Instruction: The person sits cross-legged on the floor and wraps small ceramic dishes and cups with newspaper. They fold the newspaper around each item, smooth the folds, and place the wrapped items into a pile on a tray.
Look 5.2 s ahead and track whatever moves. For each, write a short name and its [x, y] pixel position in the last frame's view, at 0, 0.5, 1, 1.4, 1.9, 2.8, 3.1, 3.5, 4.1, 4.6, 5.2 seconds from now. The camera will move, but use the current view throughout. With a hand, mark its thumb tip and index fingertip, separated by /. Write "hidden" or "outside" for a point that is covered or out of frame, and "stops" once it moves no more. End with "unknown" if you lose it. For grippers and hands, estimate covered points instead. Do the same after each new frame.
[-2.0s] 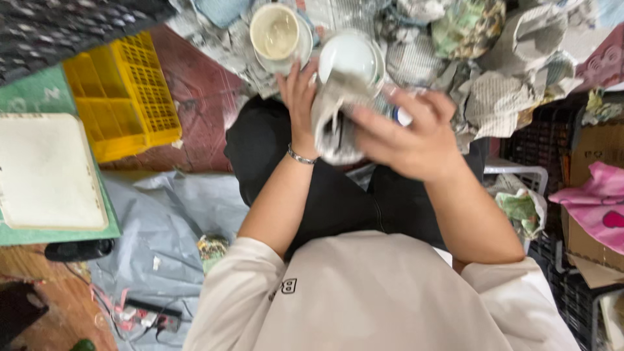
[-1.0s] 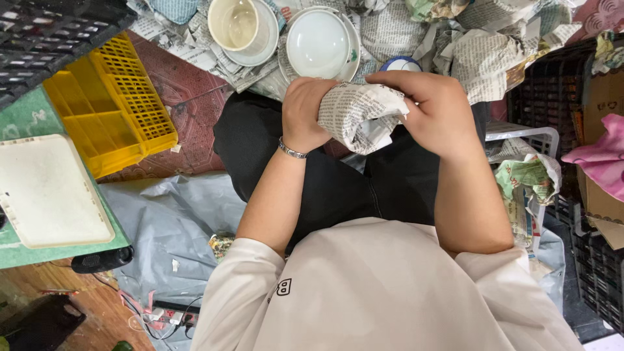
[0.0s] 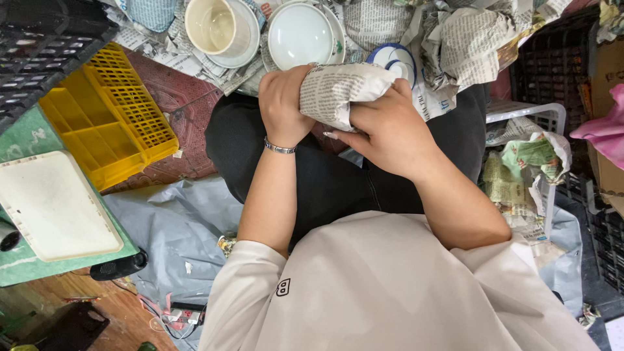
newspaper sheet: [341, 92] [344, 83] [342, 89] [337, 87] [337, 84] [436, 136] [433, 146] [377, 150] [338, 218] [263, 241] [142, 244]
brown ceramic cup: hidden hidden hidden hidden [349, 77] hidden hidden [403, 167] [403, 178] [400, 120] outside
left hand: [326, 89]/[312, 66] [314, 82]/[305, 59] [313, 81]/[300, 58] [317, 83]/[301, 60] [331, 94]/[303, 68] [425, 205]/[393, 151] [392, 184]/[389, 174] [374, 195]/[368, 199] [305, 249]/[302, 242] [213, 269]/[200, 247] [215, 188]/[221, 169]
right hand: [338, 139]/[343, 123] [347, 139]/[356, 92] [361, 145]/[354, 97] [366, 146]/[375, 117] [409, 114]/[417, 87] [446, 156]/[428, 124] [470, 162]/[436, 130] [445, 158]/[404, 141] [435, 155]/[399, 143] [414, 107]/[416, 89] outside

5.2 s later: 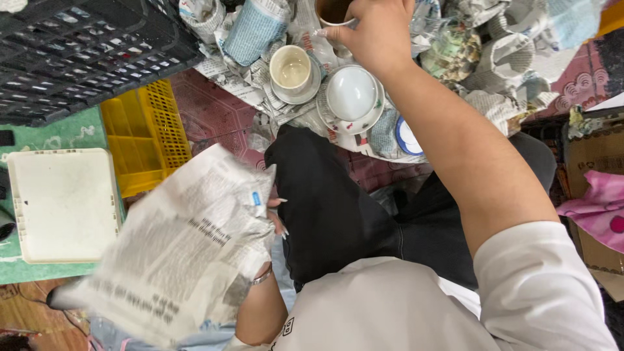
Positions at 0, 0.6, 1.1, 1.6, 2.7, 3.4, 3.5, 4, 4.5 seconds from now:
newspaper sheet: [185, 249] [224, 227] [265, 238] [329, 222] [311, 209] [310, 210] [310, 207] [313, 213] [313, 212]
brown ceramic cup: [336, 12] [331, 41] hidden hidden hidden hidden hidden hidden hidden
left hand: [266, 206]/[271, 191] [277, 206]/[272, 187] [310, 207]/[301, 186] [307, 206]/[299, 187] [336, 223]/[321, 191] [337, 230]/[334, 200] [336, 230]/[334, 201] [322, 236]/[332, 218] [318, 243]/[321, 221]
right hand: [330, 37]/[345, 22] [327, 55]/[338, 37] [316, 210]/[295, 168] [368, 257]/[344, 245] [347, 225]/[335, 221] [360, 229]/[341, 211] [360, 230]/[342, 217] [359, 228]/[355, 215] [364, 237]/[360, 224]

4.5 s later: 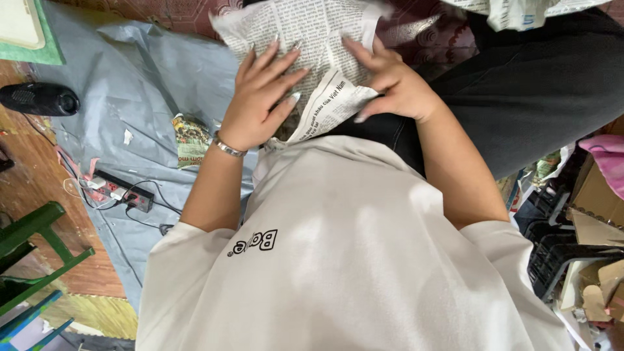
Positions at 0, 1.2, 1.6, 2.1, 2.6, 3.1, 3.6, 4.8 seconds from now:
newspaper sheet: [302, 59] [304, 33] [302, 44] [299, 47] [298, 34] [309, 34] [334, 27] [292, 36]
left hand: [298, 100]/[309, 73] [260, 75]/[263, 61] [247, 53]/[246, 57] [257, 60]/[229, 35] [332, 80]/[319, 24] [327, 67]/[295, 8] [326, 85]/[303, 24] [324, 86]/[313, 36]
right hand: [361, 112]/[361, 95] [367, 19]/[362, 9] [365, 27]/[365, 10] [362, 34]/[367, 8] [363, 23]/[368, 5] [364, 57]/[373, 54] [409, 34]/[401, 35] [302, 72]/[306, 11]

